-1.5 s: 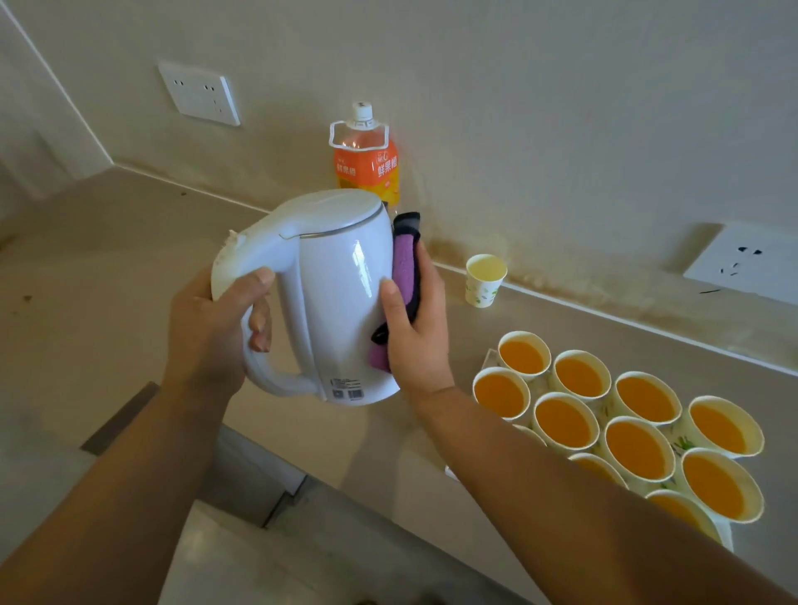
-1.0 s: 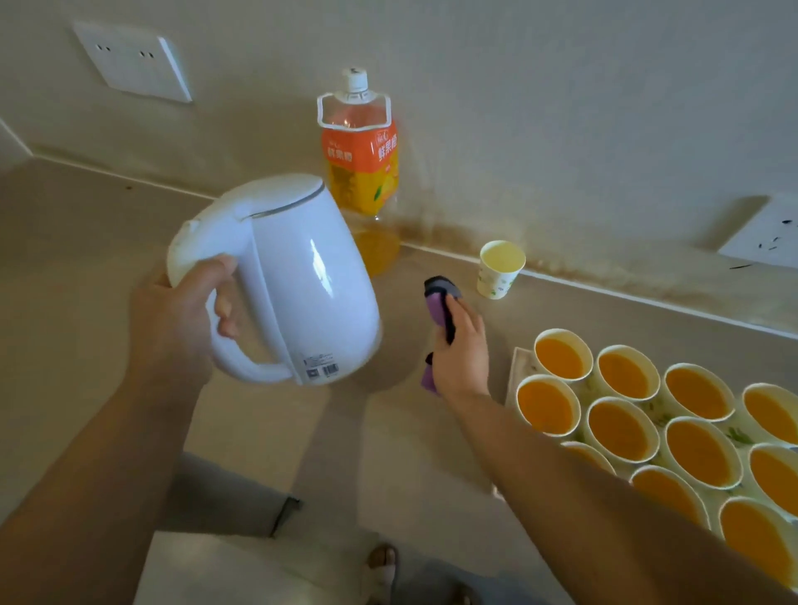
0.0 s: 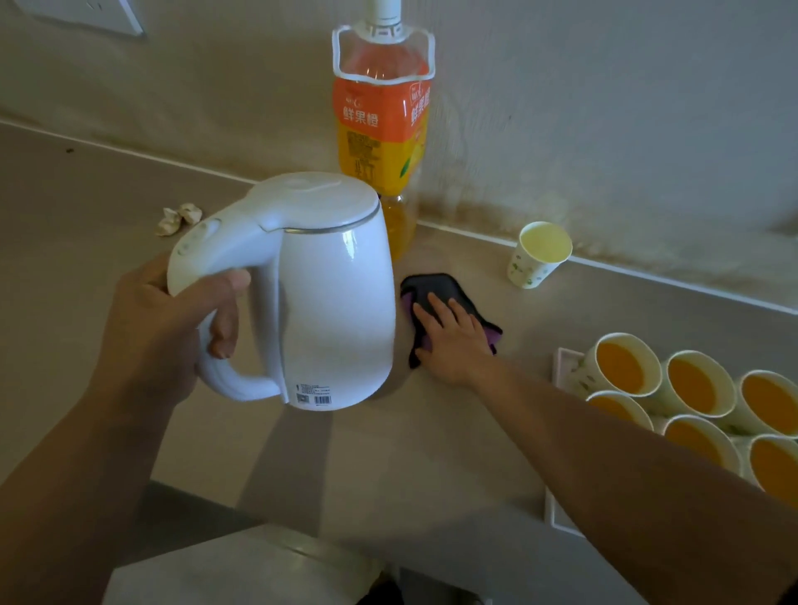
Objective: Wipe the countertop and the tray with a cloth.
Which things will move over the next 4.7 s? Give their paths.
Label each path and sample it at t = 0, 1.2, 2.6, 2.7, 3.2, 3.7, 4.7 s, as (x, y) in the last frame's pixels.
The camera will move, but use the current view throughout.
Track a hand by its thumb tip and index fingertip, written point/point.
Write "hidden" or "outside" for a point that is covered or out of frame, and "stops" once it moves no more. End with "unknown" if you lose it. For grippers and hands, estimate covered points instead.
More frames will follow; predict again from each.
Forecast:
white electric kettle: (318, 293) (470, 236) stops
purple and black cloth: (446, 314) (462, 409) (455, 414) (452, 422) (469, 554) outside outside
left hand: (240, 276)/(225, 321) (427, 230)/(428, 202) (366, 423)/(351, 397) (362, 442)/(350, 416) (420, 452)/(420, 432) (607, 591)/(602, 598) outside
right hand: (414, 345)/(416, 299) (512, 242)/(519, 236) (418, 425)/(429, 364) (421, 426)/(422, 372) (484, 553)/(443, 505) outside outside

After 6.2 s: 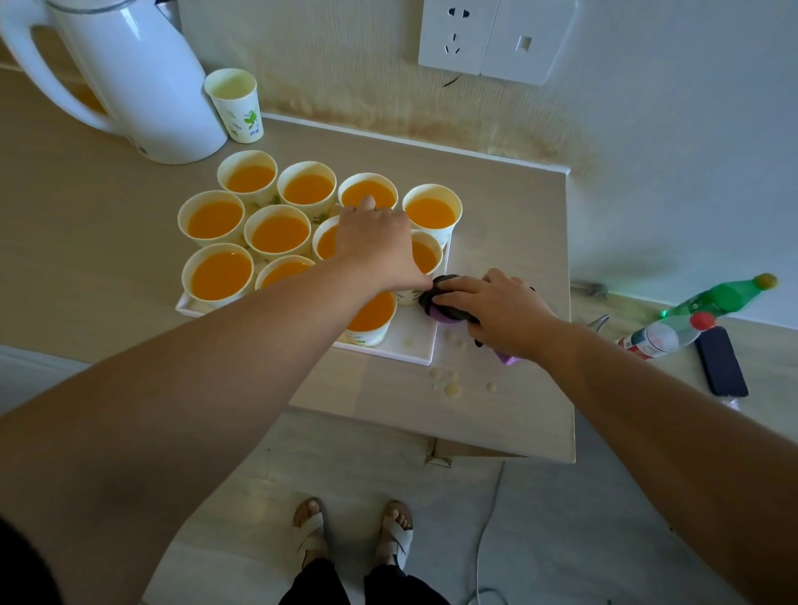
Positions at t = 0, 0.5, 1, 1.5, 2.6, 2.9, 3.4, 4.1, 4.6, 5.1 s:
purple and black cloth: (464, 308) (465, 300) (464, 315) (462, 330) (442, 342) (432, 340) (444, 307) (454, 293) (489, 325) (505, 310)
paper cup of orange juice: (421, 259) (424, 245) (420, 216) (408, 227) (420, 230) (419, 233) (421, 232) (416, 226) (414, 243) (422, 266)
left hand: (432, 275)/(397, 234) (429, 258)/(405, 203) (428, 234)/(403, 178) (419, 246)/(396, 185) (427, 249)/(404, 191) (428, 253)/(404, 194) (428, 252)/(408, 193) (421, 244)/(405, 191) (423, 263)/(404, 216) (427, 286)/(409, 243)
right hand: (458, 309)/(428, 287) (460, 303)/(428, 280) (456, 316)/(427, 312) (440, 321)/(416, 308) (439, 338)/(410, 331) (424, 339)/(392, 326) (449, 305)/(412, 294) (458, 292)/(424, 278) (468, 312)/(439, 305) (490, 292)/(462, 278)

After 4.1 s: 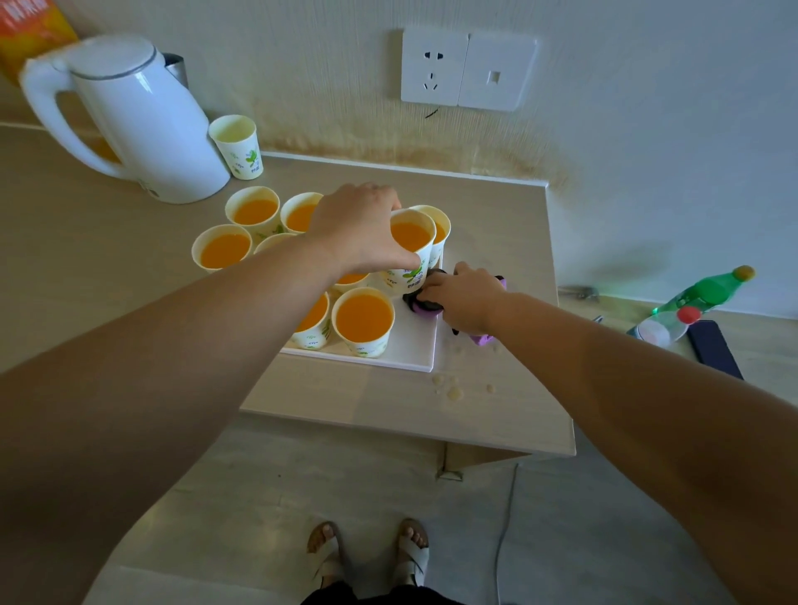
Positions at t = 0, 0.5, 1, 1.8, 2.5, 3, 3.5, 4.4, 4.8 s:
purple and black cloth: (449, 303) (484, 328) (496, 314) (490, 319) (359, 308) (175, 345) (193, 308) (140, 301) (140, 301)
paper cup of orange juice: (409, 243) (408, 259) (417, 280) (415, 281) (410, 281) stops
left hand: (414, 259)/(397, 214) (417, 276)/(397, 235) (423, 298)/(403, 260) (428, 303)/(409, 251) (267, 240)/(281, 270) (93, 330)/(108, 320) (103, 293)/(122, 291) (228, 306)/(219, 319) (218, 307)/(209, 314)
right hand: (453, 302)/(420, 292) (463, 318)/(436, 315) (481, 299)/(455, 288) (475, 305)/(449, 290) (319, 313)/(289, 295) (95, 305)/(99, 313) (72, 278)/(115, 262) (459, 313)/(461, 305) (438, 310)/(445, 326)

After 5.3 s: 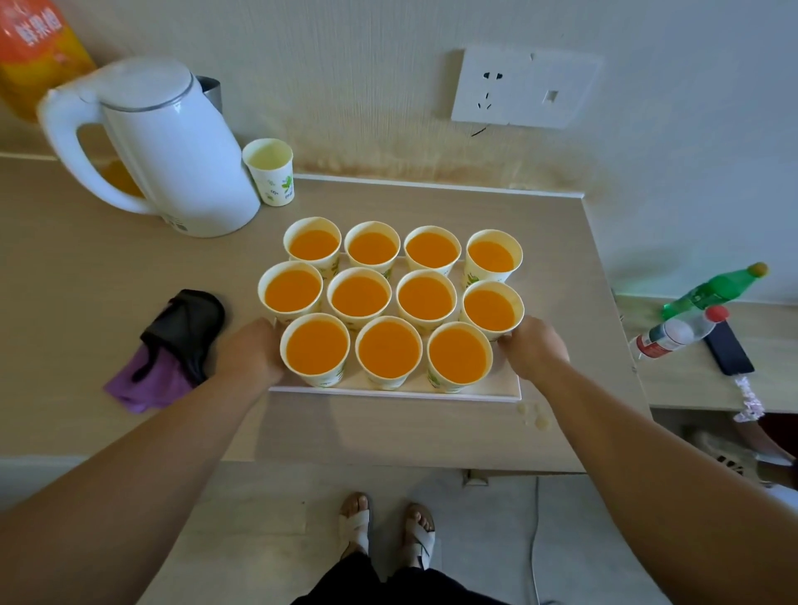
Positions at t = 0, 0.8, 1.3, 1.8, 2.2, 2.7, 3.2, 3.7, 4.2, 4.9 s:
purple and black cloth: (168, 353) (168, 353) (168, 353) (168, 353) (168, 353) (168, 353) (168, 353) (197, 337) (248, 354) (257, 335)
white tray with cups of juice: (393, 322) (393, 319) (412, 264) (425, 235) stops
paper cup of orange juice: (491, 311) (492, 306) (509, 248) (513, 218) stops
left hand: (286, 344)/(277, 352) (300, 341)/(283, 342) (329, 292)/(313, 291) (335, 262)/(323, 253) (335, 258)/(324, 250) (335, 255)/(324, 248) (325, 259)/(320, 245) (153, 335)/(131, 321) (184, 386)/(177, 387) (125, 386)/(133, 372)
right hand: (502, 327)/(501, 339) (510, 325)/(509, 332) (526, 270)/(527, 278) (529, 247)/(527, 252) (523, 248)/(525, 251) (526, 250)/(527, 249) (536, 271)/(527, 259) (312, 375)/(311, 349) (223, 340)/(218, 320) (177, 354)/(190, 310)

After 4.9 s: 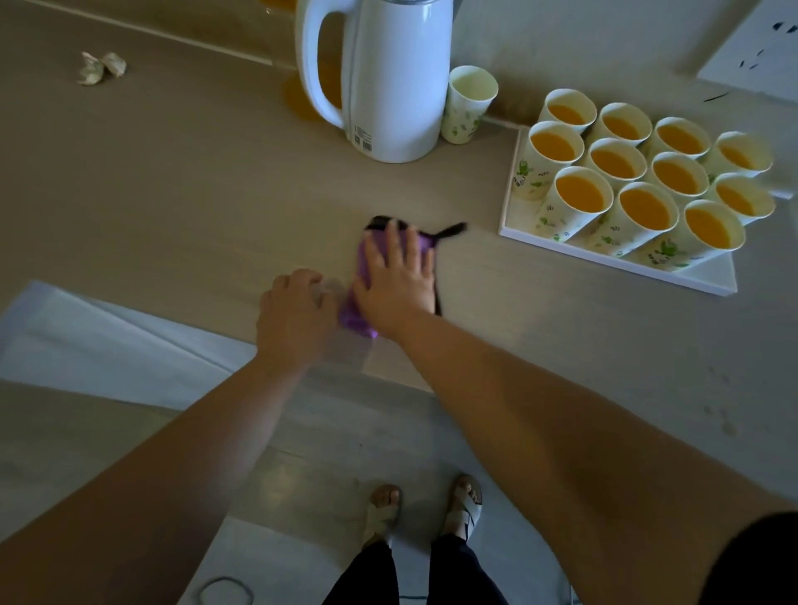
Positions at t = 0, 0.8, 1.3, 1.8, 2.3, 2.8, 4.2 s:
purple and black cloth: (393, 274) (698, 392) (689, 347) (662, 355) (765, 401) (655, 414) (436, 204)
left hand: (316, 290)/(315, 279) (630, 360)/(603, 333) (622, 357)/(606, 334) (646, 340)/(617, 322) (681, 369)/(652, 341) (610, 366)/(590, 339) (354, 256)/(351, 247)
right hand: (359, 271)/(372, 231) (684, 378)/(717, 344) (676, 339)/(701, 300) (668, 360)/(668, 311) (763, 401)/(773, 355) (661, 418)/(667, 364) (411, 191)/(426, 168)

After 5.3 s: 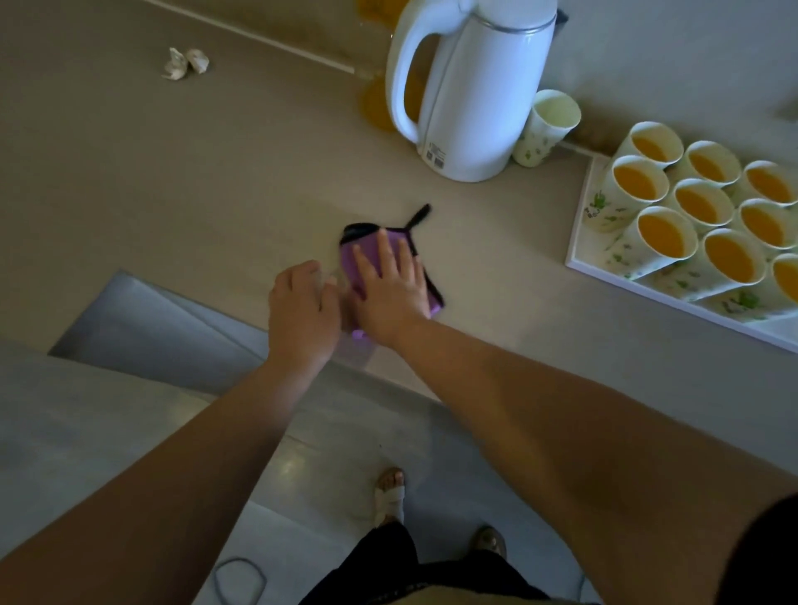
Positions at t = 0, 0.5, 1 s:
purple and black cloth: (384, 274) (440, 313) (446, 236)
left hand: (325, 280)/(313, 265) (439, 322)/(424, 299) (436, 253)/(427, 224)
right hand: (345, 293)/(355, 239) (454, 357)/(446, 319) (457, 278)/(454, 240)

